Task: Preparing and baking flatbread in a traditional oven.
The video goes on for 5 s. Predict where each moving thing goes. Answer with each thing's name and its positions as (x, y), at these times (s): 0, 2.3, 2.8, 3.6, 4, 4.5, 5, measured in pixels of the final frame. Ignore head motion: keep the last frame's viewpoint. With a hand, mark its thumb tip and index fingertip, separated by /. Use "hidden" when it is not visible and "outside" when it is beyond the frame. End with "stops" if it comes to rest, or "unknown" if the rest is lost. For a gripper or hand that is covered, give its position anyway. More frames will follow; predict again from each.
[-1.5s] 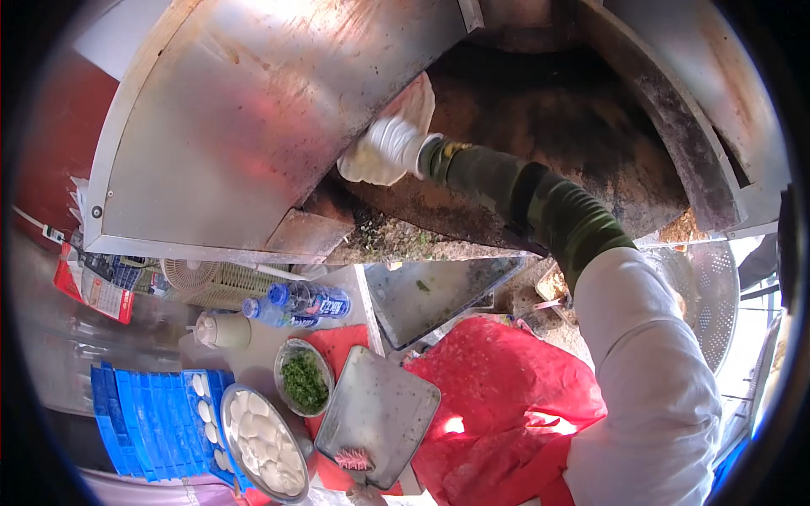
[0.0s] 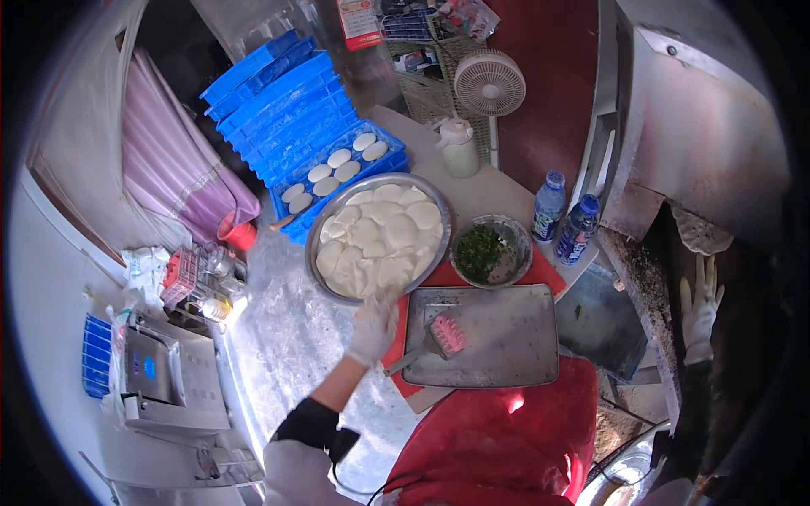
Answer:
white flatbread dough piece: hidden (453, 298) (503, 314) (677, 269) (717, 269) (722, 273) (722, 278)
left hand: (399, 317)/(397, 291) (449, 303)/(457, 294) (494, 313)/(495, 298) (676, 277)/(679, 273) (635, 276)/(641, 261) (351, 265)/(346, 256) (393, 264)/(396, 263)
right hand: (689, 287)/(702, 260) (609, 350)/(624, 320) (492, 328)/(496, 310) (707, 267)/(702, 264) (704, 268)/(724, 258) (697, 257)/(728, 252) (690, 248)/(716, 238)

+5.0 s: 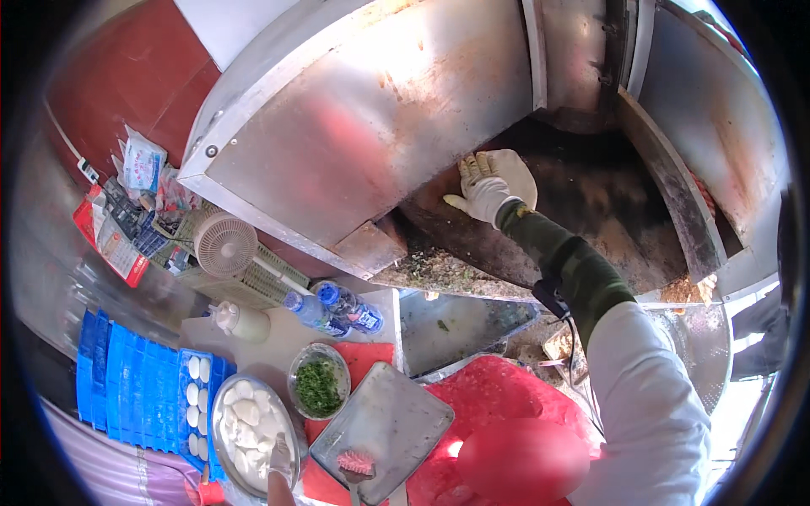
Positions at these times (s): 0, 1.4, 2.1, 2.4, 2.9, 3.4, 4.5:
white flatbread dough piece: (505, 181) (492, 202) (482, 201) (471, 195) (472, 201) (470, 194) (457, 191)
left hand: (286, 442)/(289, 438) (297, 450)/(292, 451) (285, 456)/(287, 464) (286, 459)/(290, 465) (297, 459)/(297, 455) (281, 463)/(281, 456) (397, 434)/(398, 424)
right hand: (451, 203)/(468, 163) (474, 249)/(487, 202) (475, 181)/(500, 144) (462, 224)/(485, 177) (440, 188)/(462, 162) (453, 248)/(479, 197) (413, 407)/(410, 388)

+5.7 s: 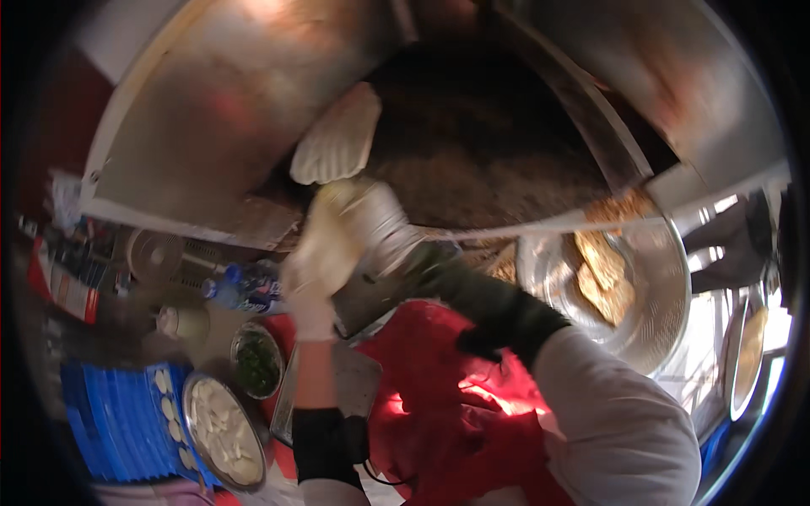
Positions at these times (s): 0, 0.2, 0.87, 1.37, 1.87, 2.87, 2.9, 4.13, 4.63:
white flatbread dough piece: (329, 238) (402, 143) (415, 121) (415, 133) (412, 131) (395, 142) (388, 145) (348, 162) (348, 162)
left hand: (321, 261)/(316, 250) (389, 184)/(391, 167) (232, 445)/(223, 446) (254, 440)/(264, 441) (240, 447)/(233, 446) (242, 447)/(240, 447) stops
right hand: (329, 218)/(331, 215) (396, 125)/(403, 106) (394, 134)/(411, 97) (398, 209)/(401, 154) (365, 201)/(381, 143) (408, 231)/(413, 173) (402, 223)/(408, 163) (291, 350)/(286, 353) (275, 352)/(279, 353)

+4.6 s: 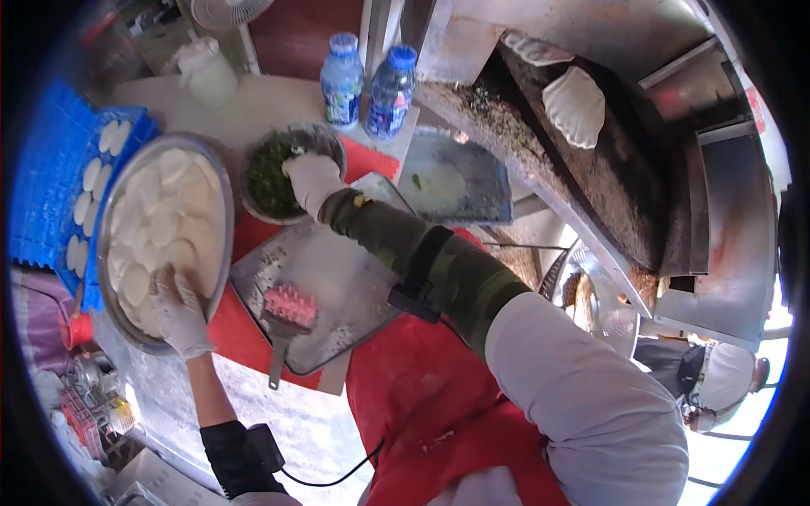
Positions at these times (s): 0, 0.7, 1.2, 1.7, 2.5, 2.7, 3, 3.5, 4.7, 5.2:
white flatbread dough piece: (575, 106) (575, 106) (575, 106) (575, 106) (575, 106) (575, 106) (565, 94) (552, 84) (582, 88) (556, 70)
pinch of chopped green onions: (287, 167) hidden hidden (560, 101) (572, 67) (579, 90) (579, 90) (579, 90) hidden hidden
left hand: (183, 278)/(170, 268) (175, 283)/(164, 274) (163, 303)/(152, 298) (157, 301)/(145, 296) (161, 305)/(153, 295) (160, 298)/(153, 289) (254, 343)/(234, 320) (275, 356)/(248, 338) (300, 296)/(301, 276) (269, 337)/(250, 317)
right hand: (300, 179)/(300, 184) (548, 51)/(549, 46) (510, 45)/(513, 40) (542, 105)/(538, 99) (558, 62)/(552, 48) (541, 98)/(540, 88) (593, 91)/(589, 84) (555, 90)/(560, 93) (524, 109)/(545, 82) (501, 236)/(490, 225)

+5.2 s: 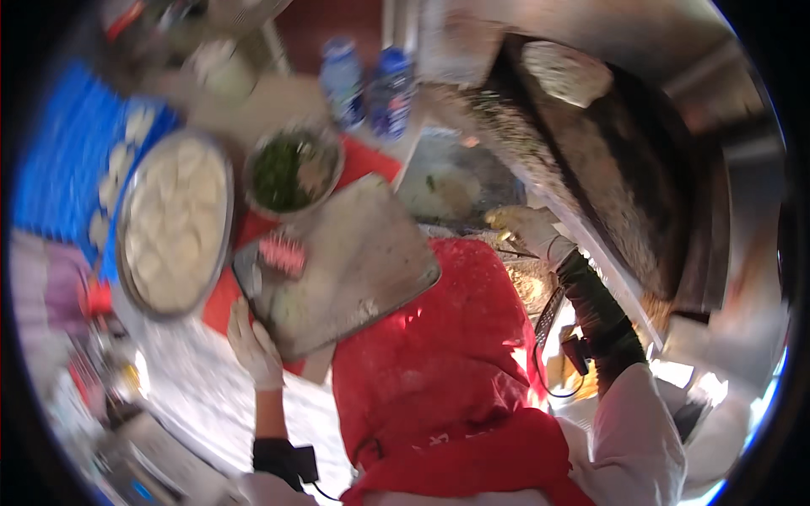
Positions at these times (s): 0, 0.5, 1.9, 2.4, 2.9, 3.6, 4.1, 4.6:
left hand: (259, 325)/(243, 304) (262, 332)/(244, 310) (236, 323)/(243, 311) (248, 322)/(244, 310) (241, 319)/(238, 309) (236, 296)/(232, 288) (248, 293)/(244, 287) (299, 298)/(288, 274)
right hand: (502, 242)/(491, 230) (461, 168)/(453, 151) (474, 152)/(467, 149) (537, 224)/(520, 220) (546, 279)/(532, 272) (551, 369)/(538, 358) (581, 376)/(561, 362) (516, 326)/(503, 319)

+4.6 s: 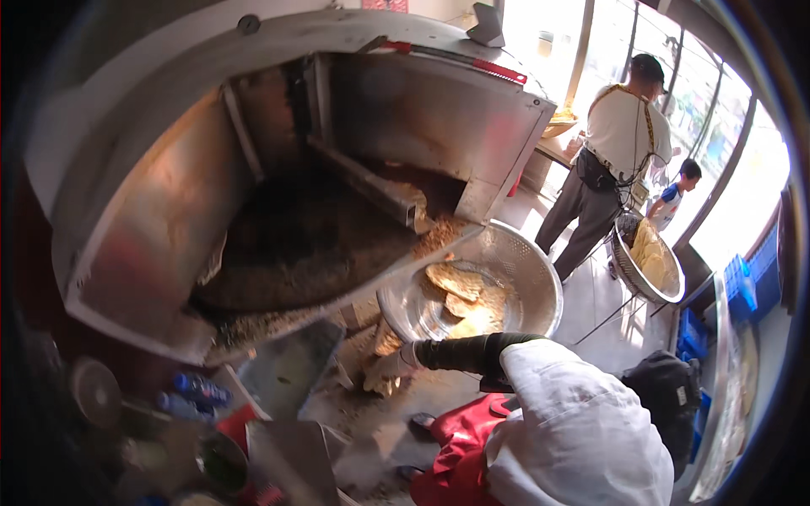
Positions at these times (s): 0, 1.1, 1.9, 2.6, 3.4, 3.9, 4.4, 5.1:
white flatbread dough piece: hidden hidden outside outside (271, 457) (262, 449) (264, 268) (274, 246)
left hand: outside/(286, 505) outside outside outside (275, 466)/(275, 470) (248, 452)/(253, 443) (253, 305)/(252, 298) outside
right hand: (378, 387)/(371, 392) (333, 401)/(323, 401) (298, 422)/(285, 406) (280, 425)/(279, 427) (292, 468)/(266, 461) (259, 456)/(256, 454) (255, 263)/(255, 248) (257, 271)/(267, 236)

